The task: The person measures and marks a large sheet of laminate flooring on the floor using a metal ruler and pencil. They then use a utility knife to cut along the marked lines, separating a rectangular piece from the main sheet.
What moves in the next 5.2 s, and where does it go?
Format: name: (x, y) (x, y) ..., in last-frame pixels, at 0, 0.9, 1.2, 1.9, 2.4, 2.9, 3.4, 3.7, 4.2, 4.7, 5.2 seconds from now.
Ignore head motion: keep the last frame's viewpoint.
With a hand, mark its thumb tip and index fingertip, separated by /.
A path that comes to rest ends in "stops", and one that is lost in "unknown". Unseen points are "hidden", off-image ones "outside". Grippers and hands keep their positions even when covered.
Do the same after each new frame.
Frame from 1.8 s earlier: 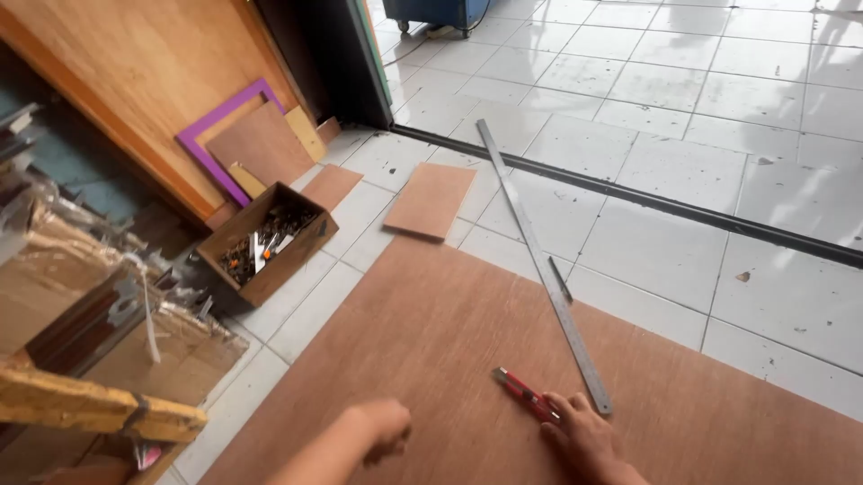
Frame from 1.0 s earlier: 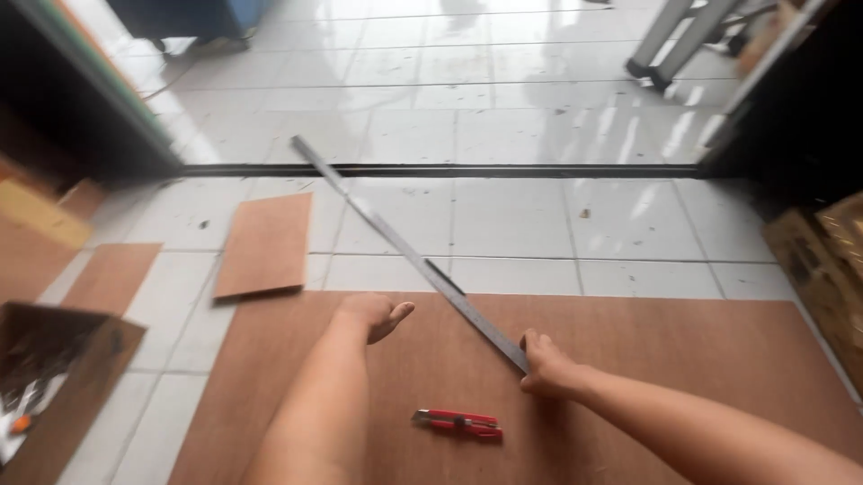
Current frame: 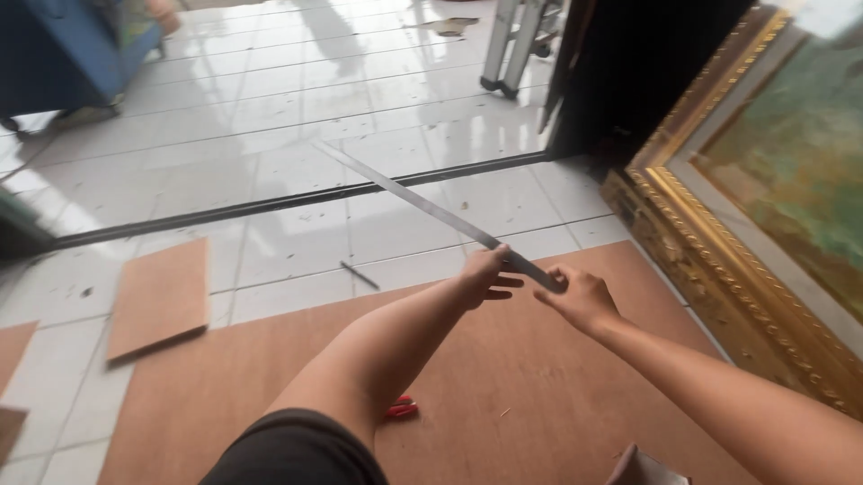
long metal ruler: (442, 216) (377, 316) (359, 322) (357, 312) (361, 319) (335, 323) (330, 324) (325, 325) stops
black pencil: (360, 275) (360, 275) (360, 275) (360, 275) (350, 261) (257, 306) (255, 305) (252, 311) (251, 316) (255, 320) (256, 323)
left hand: (506, 245)/(509, 255) (129, 400)/(120, 403) (134, 385)/(124, 385) (169, 346)/(134, 370) (177, 349)/(135, 370) (171, 347)/(136, 365) stops
right hand: (529, 290)/(544, 283) (375, 326)/(383, 314) (380, 329)/(385, 319) (388, 314)/(377, 307) (359, 271)/(373, 278) (232, 300)/(233, 314) (229, 299)/(235, 314) (224, 308)/(235, 322) (228, 316)/(244, 331) (233, 319)/(251, 333) (235, 322)/(253, 335)

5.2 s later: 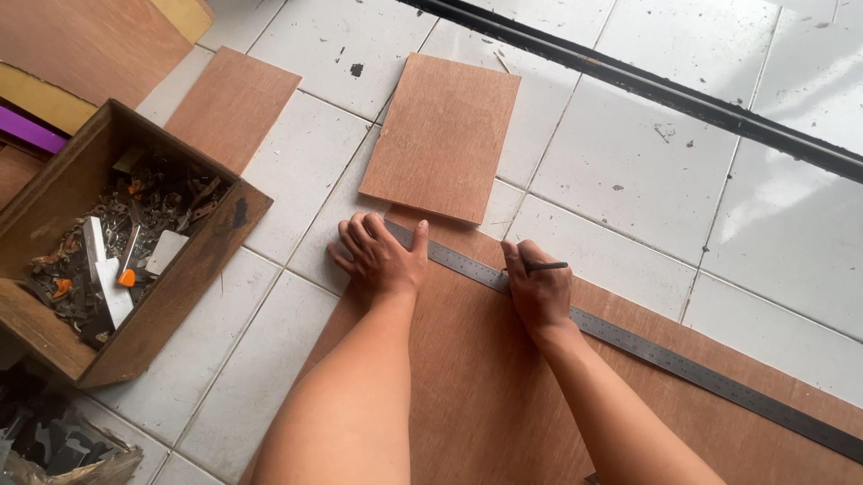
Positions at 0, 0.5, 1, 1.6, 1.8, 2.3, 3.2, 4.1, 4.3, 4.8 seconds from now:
long metal ruler: (618, 337) (624, 328) (611, 321) (630, 399) (611, 475) outside outside stops
black pencil: (535, 267) (534, 262) (589, 246) (643, 422) outside outside (490, 461) (461, 431) stops
left hand: (422, 226)/(383, 226) (419, 223)/(380, 218) (417, 217)/(375, 218) (396, 262)/(346, 259) (369, 321)/(317, 319) (357, 357)/(300, 364) (353, 359)/(304, 361) (342, 361)/(302, 363) stops
right hand: (510, 245)/(519, 273) (504, 248)/(515, 273) (571, 219)/(541, 242) (595, 393)/(616, 363) (572, 454)/(594, 425) outside/(579, 480) (467, 394)/(467, 389) (443, 387)/(446, 407) stops

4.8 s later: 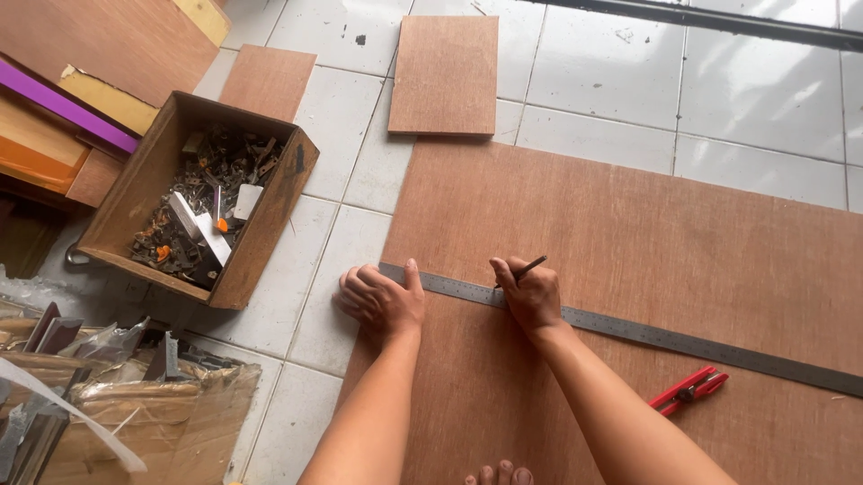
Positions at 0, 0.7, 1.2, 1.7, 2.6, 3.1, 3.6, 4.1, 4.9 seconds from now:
long metal ruler: (615, 326) (662, 334) (714, 271) (543, 152) (510, 210) (502, 222) (498, 262) (500, 241) (492, 269)
black pencil: (520, 272) (636, 282) (746, 292) (651, 255) (536, 209) (645, 246) stops
red utility knife: (685, 391) (685, 391) (685, 391) (685, 391) (685, 391) (685, 391) (697, 368) (571, 207) (494, 326)
left hand: (409, 264)/(377, 271) (419, 259)/(384, 263) (441, 274)/(406, 272) (565, 159)/(546, 167) (509, 255)/(501, 214) (505, 259)/(493, 227) (494, 316)/(483, 280) (465, 276)/(462, 245) (456, 306)/(456, 279)
right hand: (493, 262)/(500, 281) (634, 340)/(637, 312) (711, 282)/(747, 296) (533, 103)/(551, 92) (536, 208)/(539, 192) (637, 328)/(632, 316) (693, 390)/(712, 387) (567, 222)/(565, 200) (478, 327)/(497, 310)

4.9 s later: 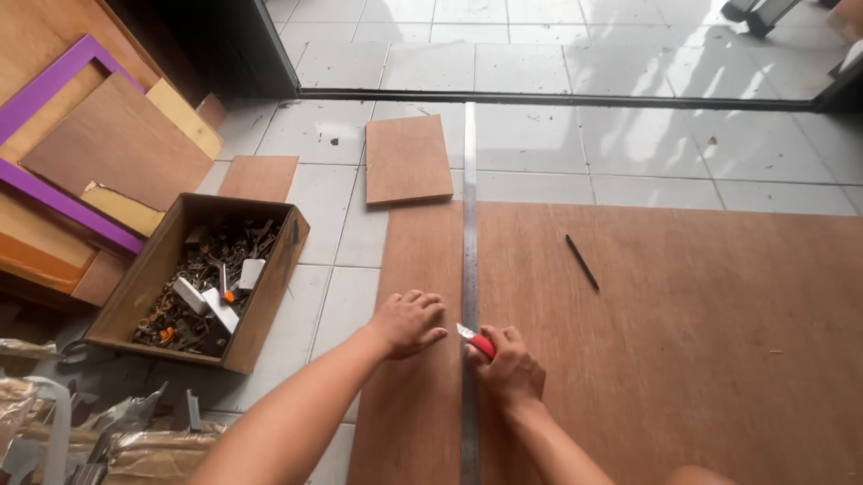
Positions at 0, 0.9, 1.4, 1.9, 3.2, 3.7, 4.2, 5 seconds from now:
long metal ruler: (471, 296) (475, 266) (474, 268) (471, 269) (473, 254) (476, 247) (474, 254) (473, 271)
red utility knife: (483, 345) (478, 358) (479, 366) (475, 369) (516, 268) (491, 207) (485, 215) (483, 273)
left hand: (447, 333)/(442, 313) (477, 271)/(477, 231) (479, 271)/(474, 223) (471, 282)/(473, 220) (473, 280)/(473, 226) stops
right hand: (469, 348)/(482, 332) (469, 367)/(478, 325) (467, 372)/(481, 330) (463, 375)/(473, 339) (494, 277)/(504, 277) (479, 212)/(483, 229) (472, 222)/(489, 234) (477, 278)/(484, 295)

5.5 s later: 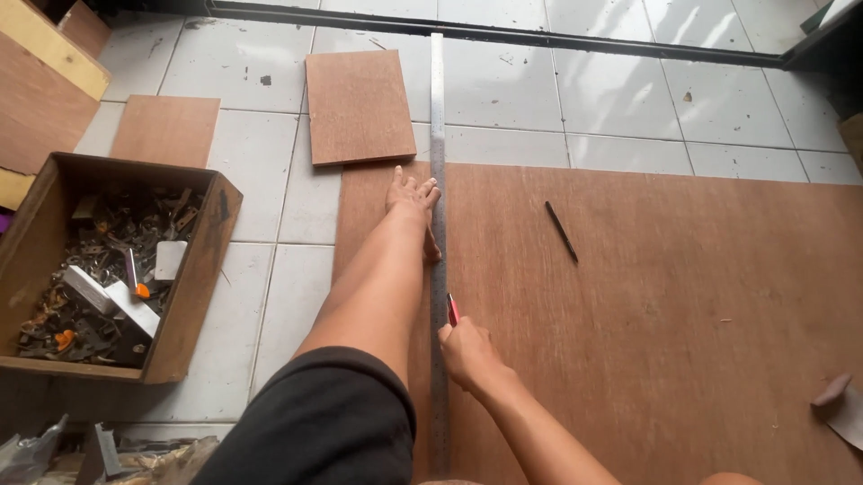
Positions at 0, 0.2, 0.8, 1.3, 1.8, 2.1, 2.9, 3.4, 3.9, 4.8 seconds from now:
long metal ruler: (438, 256) (436, 257) (437, 224) (441, 223) (440, 244) (436, 253) (443, 219) (442, 233) (441, 249) hidden
red utility knife: (453, 315) (453, 318) (465, 189) (450, 175) (456, 292) (451, 324) (461, 160) (456, 233) (460, 312) (495, 246)
left hand: (433, 243)/(439, 192) (432, 237)/(440, 191) (435, 252)/(436, 193) (434, 244)/(439, 190) (432, 247)/(440, 191) (438, 260)/(438, 190) (439, 248)/(441, 192) (440, 251)/(441, 195) (444, 263)/(445, 189) unknown
right hand: (443, 334)/(455, 342) (443, 335)/(454, 344) (454, 193)/(452, 208) (439, 179)/(456, 193) (447, 308)/(461, 318) (455, 345)/(455, 359) (444, 172)/(455, 184) (442, 245)/(455, 256) (467, 337)/(471, 344) (476, 270)/(509, 241)

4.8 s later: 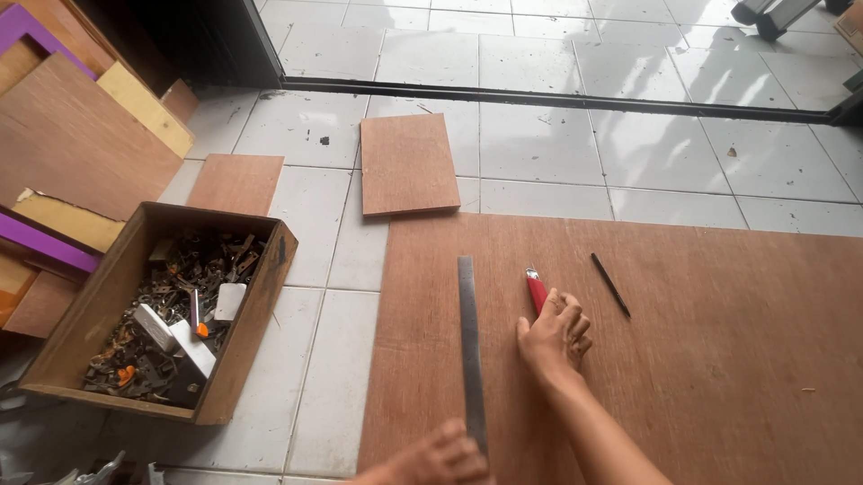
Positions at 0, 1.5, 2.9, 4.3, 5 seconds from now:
long metal ruler: hidden (485, 352) (486, 365) (484, 375) (483, 375)
black pencil: (611, 284) (611, 284) (529, 303) (529, 344) (525, 344)
right hand: (519, 320)/(553, 292) (487, 378)/(502, 337) (513, 284)/(506, 304) (507, 329)/(506, 347) (505, 329)/(505, 351)

